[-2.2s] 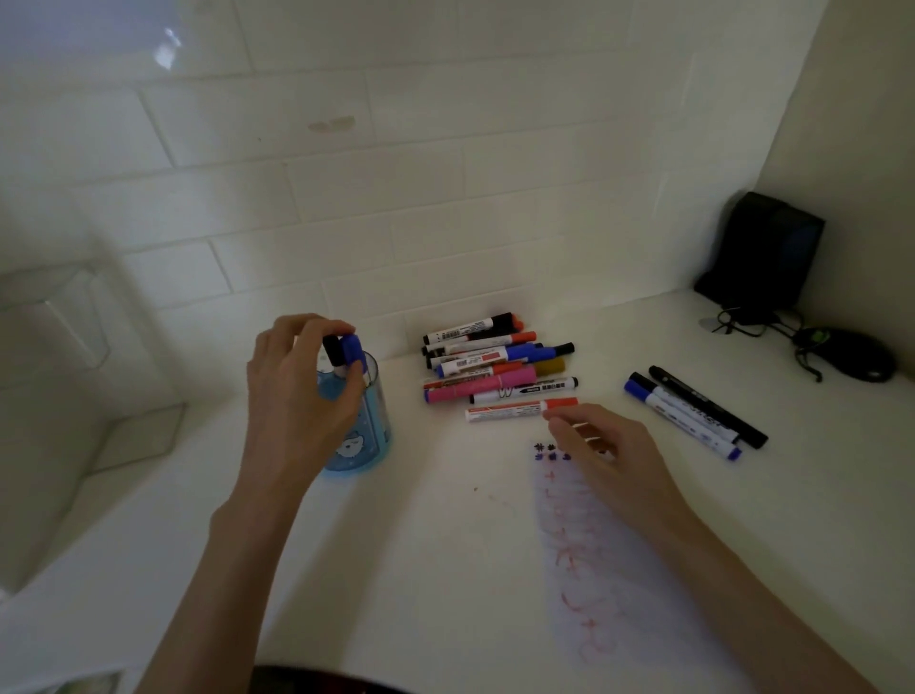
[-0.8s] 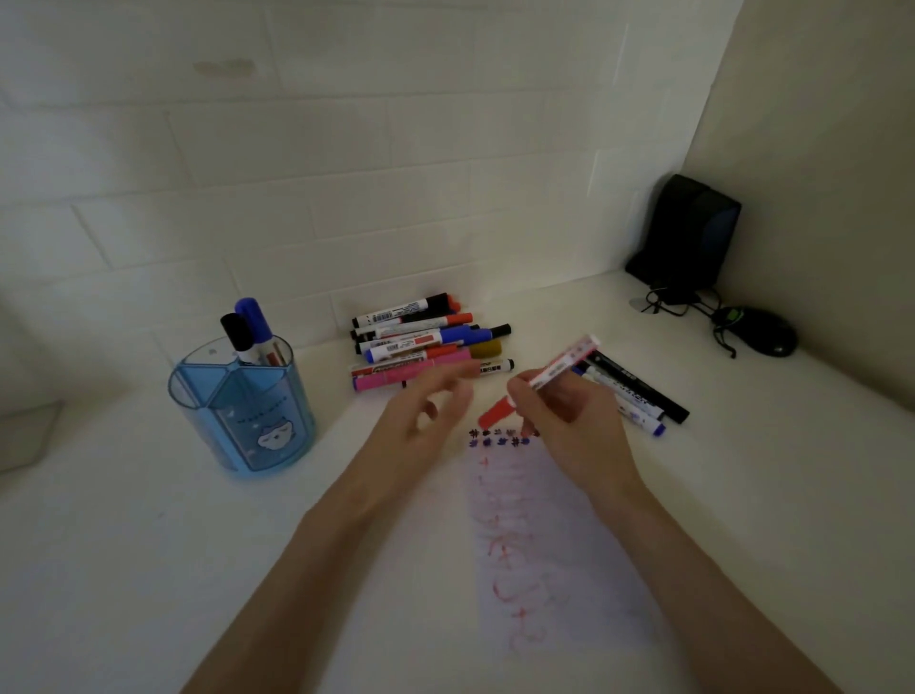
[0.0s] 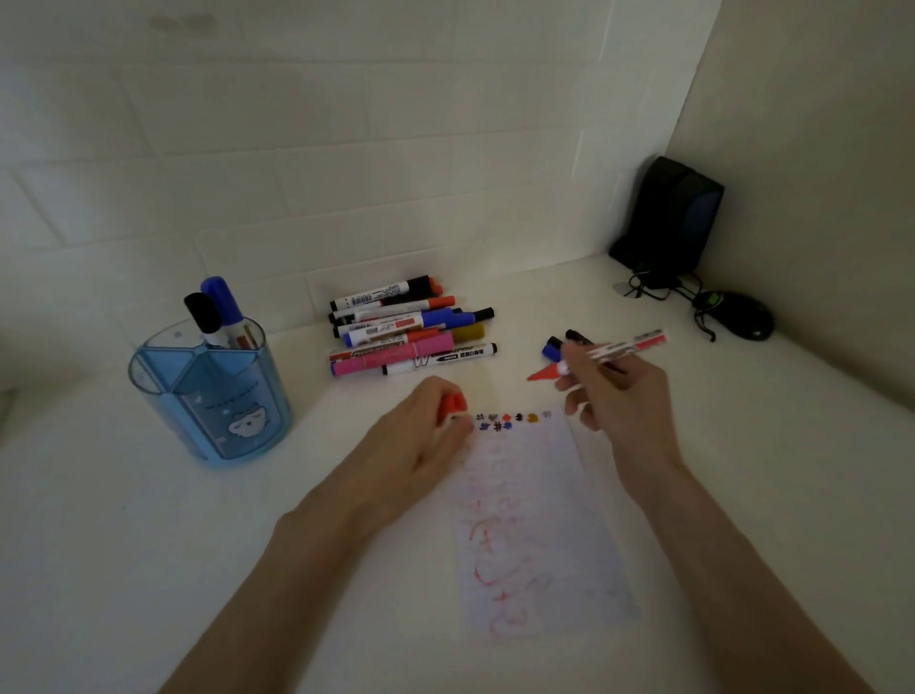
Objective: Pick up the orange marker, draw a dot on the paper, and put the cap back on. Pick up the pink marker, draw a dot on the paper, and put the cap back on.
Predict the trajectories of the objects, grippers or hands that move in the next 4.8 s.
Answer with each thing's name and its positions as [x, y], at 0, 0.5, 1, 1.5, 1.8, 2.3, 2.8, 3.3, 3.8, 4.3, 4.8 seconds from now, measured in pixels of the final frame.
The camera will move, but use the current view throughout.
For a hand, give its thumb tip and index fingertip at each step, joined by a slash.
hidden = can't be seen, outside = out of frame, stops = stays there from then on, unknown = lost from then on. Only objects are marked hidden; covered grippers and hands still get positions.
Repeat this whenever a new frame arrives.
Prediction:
white marker with orange cap: [598, 356] [569, 388] [570, 390] [572, 389] [595, 377] [540, 390] [529, 397] [502, 388] [568, 376] [562, 377] [545, 364]
left hand: [471, 418]/[468, 413] [524, 476]/[520, 435] [526, 474]/[519, 435] [525, 474]/[521, 435] [482, 420]/[484, 392] [479, 414]/[489, 398] [458, 396]/[472, 387] [451, 389]/[459, 364] [501, 459]/[488, 436] [401, 402]/[407, 364] [396, 391]/[381, 365]
right hand: [565, 345]/[562, 359] [536, 391]/[565, 412] [537, 393]/[564, 412] [539, 392]/[562, 408] [553, 369]/[564, 382] [500, 381]/[502, 388] [548, 382]/[541, 424] [524, 387]/[517, 378] [589, 394]/[592, 377] [559, 393]/[561, 369] [551, 397]/[549, 372]

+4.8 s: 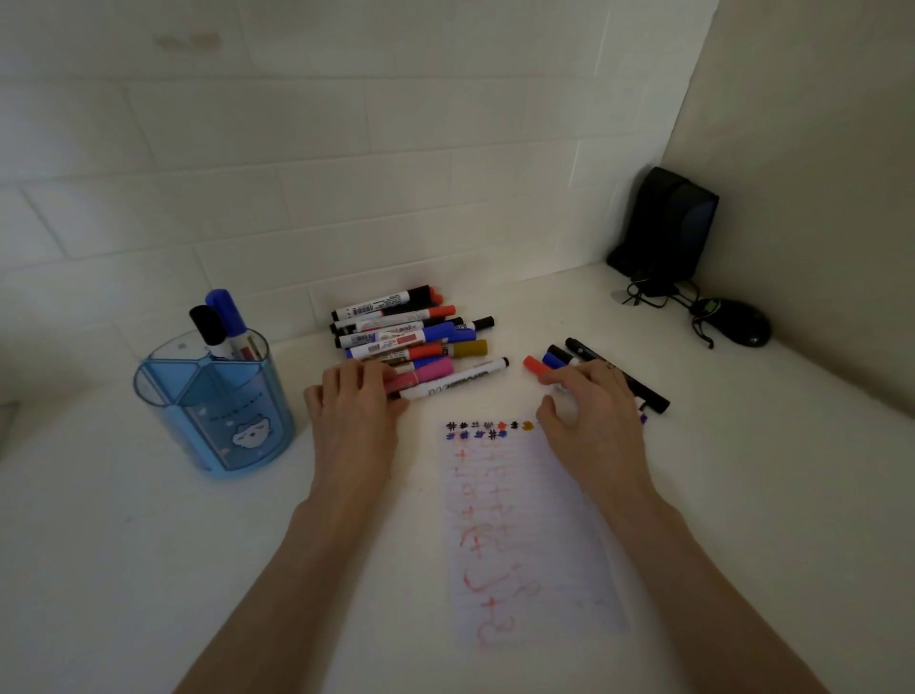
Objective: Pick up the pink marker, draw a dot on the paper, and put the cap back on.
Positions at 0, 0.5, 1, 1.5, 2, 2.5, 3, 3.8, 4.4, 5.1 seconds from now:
pink marker: [397, 378] [431, 365] [553, 367] [622, 345] [575, 392] [561, 397] [567, 395] [566, 390] [561, 393] [565, 386]
left hand: [398, 401]/[383, 374] [433, 378]/[427, 361] [495, 421]/[492, 371] [458, 422]/[471, 423] [494, 497]/[490, 457] stops
right hand: [552, 405]/[550, 380] [493, 416]/[491, 355] [523, 372]/[509, 375] [600, 331]/[573, 354] [536, 366]/[535, 389] [515, 398]/[539, 418] [523, 394]/[540, 411] [523, 405]/[535, 411] [522, 394]/[545, 416] [527, 391]/[543, 406]

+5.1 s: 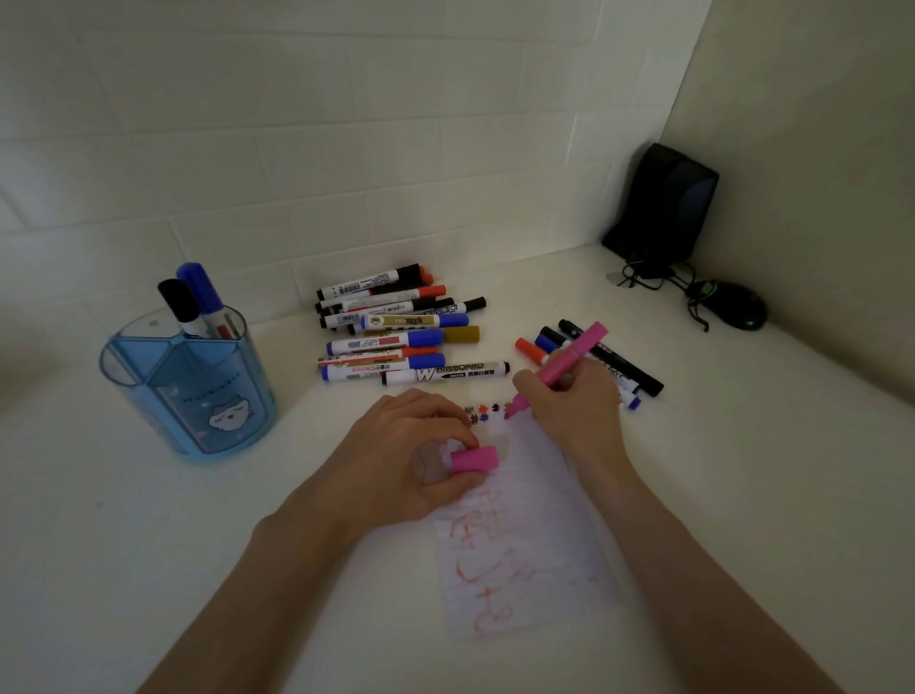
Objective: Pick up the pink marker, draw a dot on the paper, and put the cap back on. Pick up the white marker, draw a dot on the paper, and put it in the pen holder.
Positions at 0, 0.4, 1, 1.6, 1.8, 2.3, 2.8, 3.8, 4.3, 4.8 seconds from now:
pink marker: [558, 368] [557, 362] [502, 390] [486, 390] [481, 396] [556, 371] hidden hidden [562, 383] [562, 383]
white whiteboard marker with black ends: [445, 373] [445, 373] [445, 373] [445, 373] [445, 373] [455, 380] [459, 370] [563, 361] [556, 371] [555, 371]
left hand: [485, 479]/[483, 438] [460, 421]/[467, 389] [442, 403]/[450, 379] [440, 396]/[448, 368] [434, 393]/[441, 370] [420, 395]/[424, 376] [433, 364]/[439, 348] [468, 418]/[468, 412] [493, 462]/[496, 425] [492, 460]/[494, 425]
right hand: [519, 373]/[534, 388] [511, 355]/[515, 367] [539, 357]/[506, 412] [501, 368]/[489, 389] [491, 379]/[486, 404] [555, 376]/[568, 370] [486, 381]/[498, 352] [515, 349]/[521, 365] [506, 379]/[519, 394] [508, 379]/[521, 393]

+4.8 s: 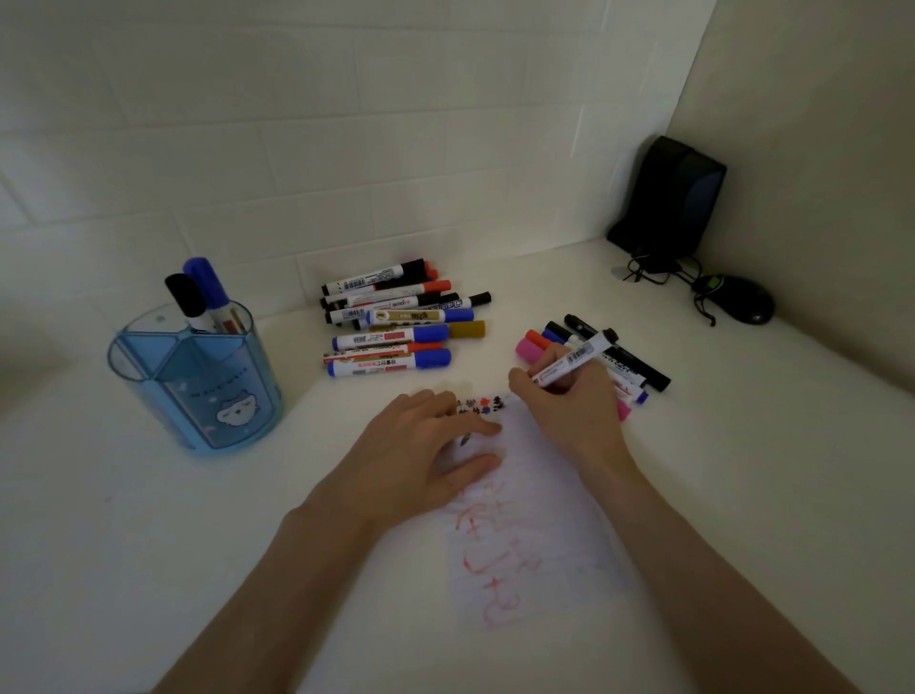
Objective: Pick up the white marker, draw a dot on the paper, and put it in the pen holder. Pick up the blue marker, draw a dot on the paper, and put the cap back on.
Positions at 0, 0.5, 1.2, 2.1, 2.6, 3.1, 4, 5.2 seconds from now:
white whiteboard marker with black ends: [563, 365] [564, 367] [570, 350] [517, 372] [515, 384] [384, 309] [190, 285] [198, 295]
blue-capped marker with gold label: [389, 363] [389, 363] [389, 363] [389, 363] [389, 363] [389, 363] [389, 363] [424, 324]
translucent blue pen holder: [200, 379] [200, 379] [200, 379] [200, 379] [200, 379] [200, 379] [221, 383] [199, 378]
left hand: [499, 454]/[500, 420] [499, 456]/[499, 422] [462, 399]/[470, 374] [449, 391]/[458, 371] [452, 392]/[462, 382] [321, 282]/[333, 287] [195, 287]/[174, 240] [385, 297]/[394, 297]
right hand: [514, 374]/[527, 388] [514, 374]/[530, 390] [525, 345]/[529, 338] [499, 367]/[486, 365] [535, 359]/[526, 404] [523, 308]/[489, 342] [483, 345]/[463, 363] [477, 344]/[460, 377]

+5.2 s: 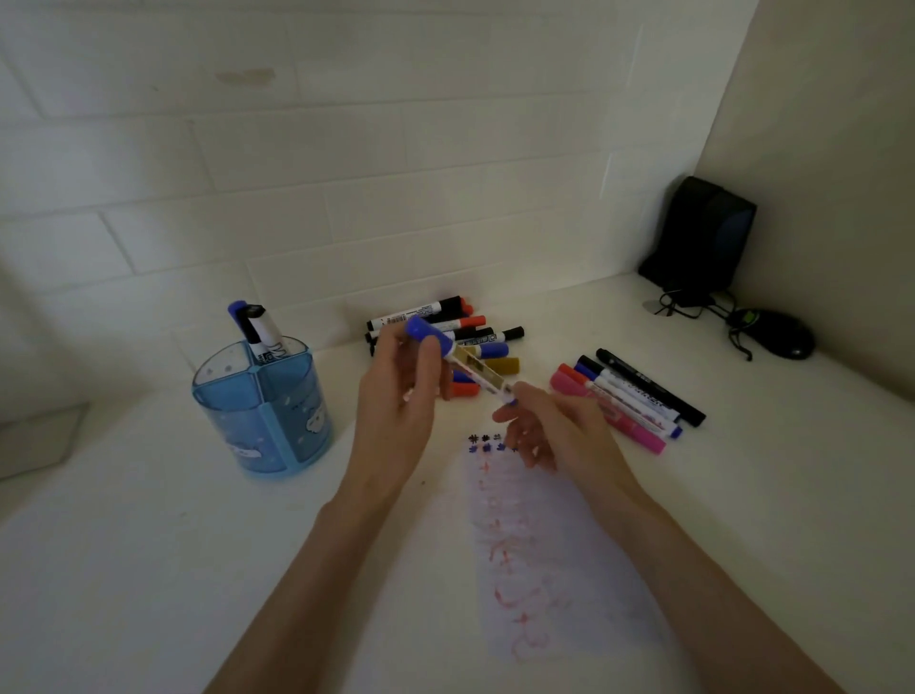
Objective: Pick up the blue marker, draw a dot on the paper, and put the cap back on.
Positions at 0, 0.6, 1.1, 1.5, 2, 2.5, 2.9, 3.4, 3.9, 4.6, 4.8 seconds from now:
blue-capped marker with gold label: [463, 361] [546, 391] [551, 399] [547, 399] [656, 365] [604, 400] [602, 403] [602, 405] [624, 399] [539, 420] [535, 428]
left hand: [429, 337]/[437, 337] [515, 418]/[510, 433] [519, 407]/[523, 456] [537, 422]/[534, 423] [472, 411]/[483, 443] [554, 496]/[550, 448] [556, 504]/[555, 449] [555, 503]/[554, 444] [513, 449]/[510, 420] [489, 430]/[505, 401] [491, 424]/[503, 409]
right hand: [512, 380]/[496, 410] [530, 372]/[522, 412] [534, 370]/[530, 403] [536, 372]/[529, 406] [657, 332]/[634, 357] [561, 405]/[575, 425] [562, 411]/[584, 433] [563, 411]/[584, 433] [587, 385]/[597, 392] [565, 369]/[527, 404] [545, 393]/[537, 423]

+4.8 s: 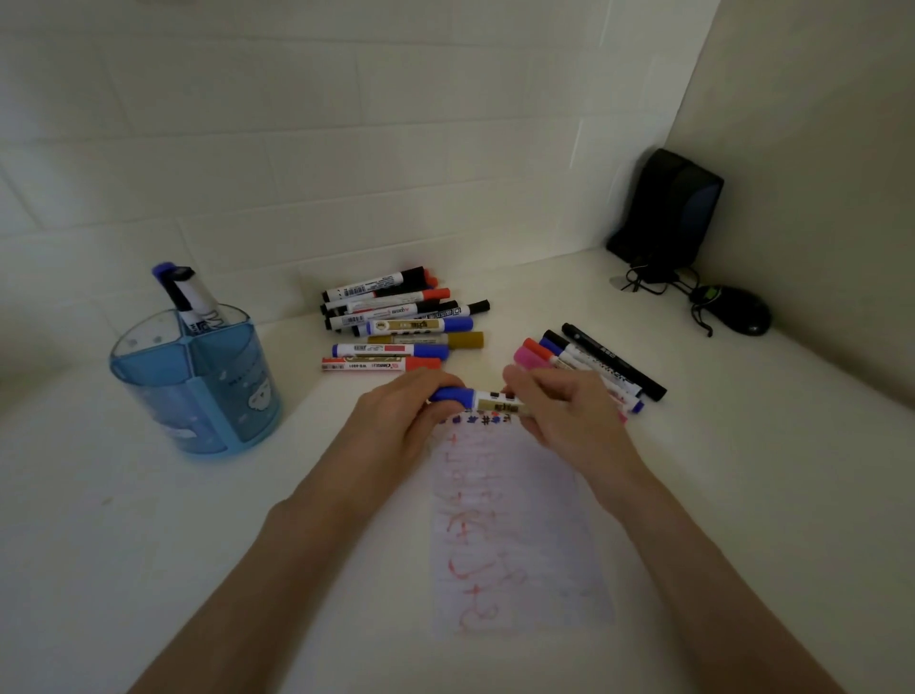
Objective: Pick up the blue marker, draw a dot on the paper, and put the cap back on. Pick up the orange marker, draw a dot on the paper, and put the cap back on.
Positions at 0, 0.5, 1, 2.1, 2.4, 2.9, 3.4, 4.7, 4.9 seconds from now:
blue-capped marker with gold label: [495, 402] [493, 398] [551, 379] [584, 373] stops
white marker with orange cap and red label: [380, 365] [380, 365] [380, 365] [399, 374] [455, 371] [489, 391] [522, 367] [560, 383] [563, 379]
lined paper with scribbles: [515, 515] [515, 515] [515, 517] [498, 507] stops
left hand: [451, 400]/[464, 384] [445, 391]/[463, 372] [489, 454]/[487, 412] [394, 377]/[394, 363] [454, 388]/[457, 364] [450, 386]/[467, 349] [486, 408]/[477, 407] [509, 404]/[499, 435] [510, 399]/[497, 446]
right hand: [508, 367]/[499, 398] [490, 371]/[494, 401] [555, 392]/[568, 353] [530, 369]/[543, 339] [457, 385]/[466, 354] [484, 375]/[461, 386] [534, 330]/[511, 346] [510, 378]/[533, 402] [511, 376]/[537, 399]

